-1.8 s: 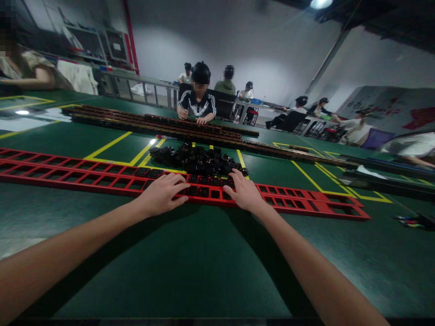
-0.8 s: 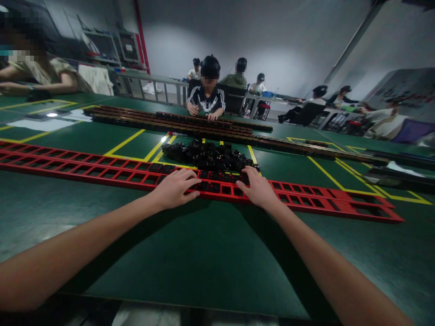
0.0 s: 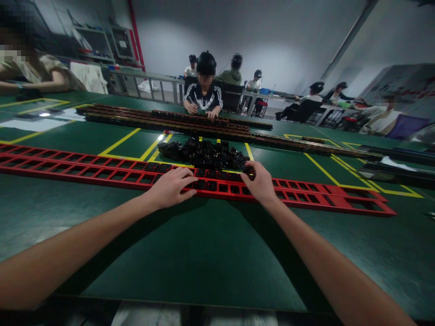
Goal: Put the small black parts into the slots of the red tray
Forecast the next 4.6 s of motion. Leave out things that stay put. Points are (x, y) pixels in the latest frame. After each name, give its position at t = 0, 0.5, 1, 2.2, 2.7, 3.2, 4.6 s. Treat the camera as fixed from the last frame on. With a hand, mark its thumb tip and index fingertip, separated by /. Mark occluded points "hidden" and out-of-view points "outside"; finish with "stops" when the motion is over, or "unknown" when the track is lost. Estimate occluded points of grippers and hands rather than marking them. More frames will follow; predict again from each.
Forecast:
small black plastic part: (250, 170) (253, 168) (252, 168) (248, 169) (240, 176) (228, 184) (223, 186)
right hand: (243, 173)/(243, 166) (246, 172)/(248, 165) (249, 169)/(248, 162) (244, 170)/(242, 164) (237, 177)/(234, 169) (225, 189)/(222, 180) (223, 190)/(220, 189)

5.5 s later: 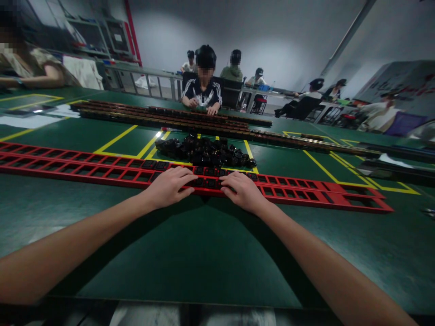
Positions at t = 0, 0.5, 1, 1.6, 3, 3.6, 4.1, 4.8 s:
left hand: (193, 188)/(197, 179) (193, 197)/(203, 182) (193, 199)/(204, 183) (194, 200)/(206, 182) (194, 197)/(206, 183) stops
right hand: (222, 187)/(219, 187) (222, 188)/(218, 187) (221, 188)/(218, 188) (221, 189)/(218, 187) (253, 166)/(249, 164) (253, 166)/(251, 169) (257, 167)/(254, 162) (259, 166)/(256, 163)

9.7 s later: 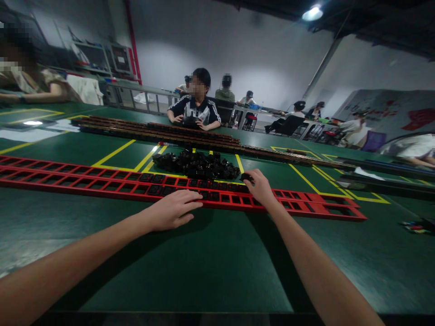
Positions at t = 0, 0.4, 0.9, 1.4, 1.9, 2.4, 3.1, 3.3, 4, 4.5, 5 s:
small black plastic part: (246, 177) (247, 179) (230, 192) (227, 195) (227, 195) hidden hidden hidden hidden hidden hidden
small black plastic part: hidden hidden hidden hidden hidden hidden (165, 166) (164, 165) (172, 177) stops
right hand: (245, 180)/(243, 174) (242, 182)/(241, 175) (226, 201)/(222, 189) (226, 201)/(220, 191) (224, 199)/(221, 193) (225, 196)/(226, 199) stops

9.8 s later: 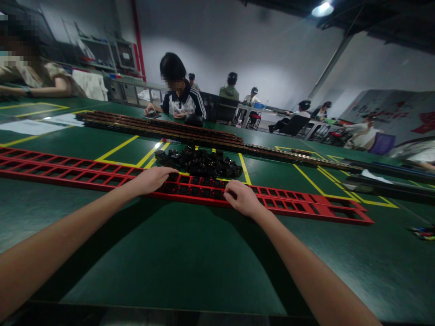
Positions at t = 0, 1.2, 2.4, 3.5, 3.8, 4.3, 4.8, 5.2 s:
left hand: (169, 174)/(178, 172) (163, 170)/(169, 170) (155, 177)/(164, 171) (150, 174)/(157, 170) stops

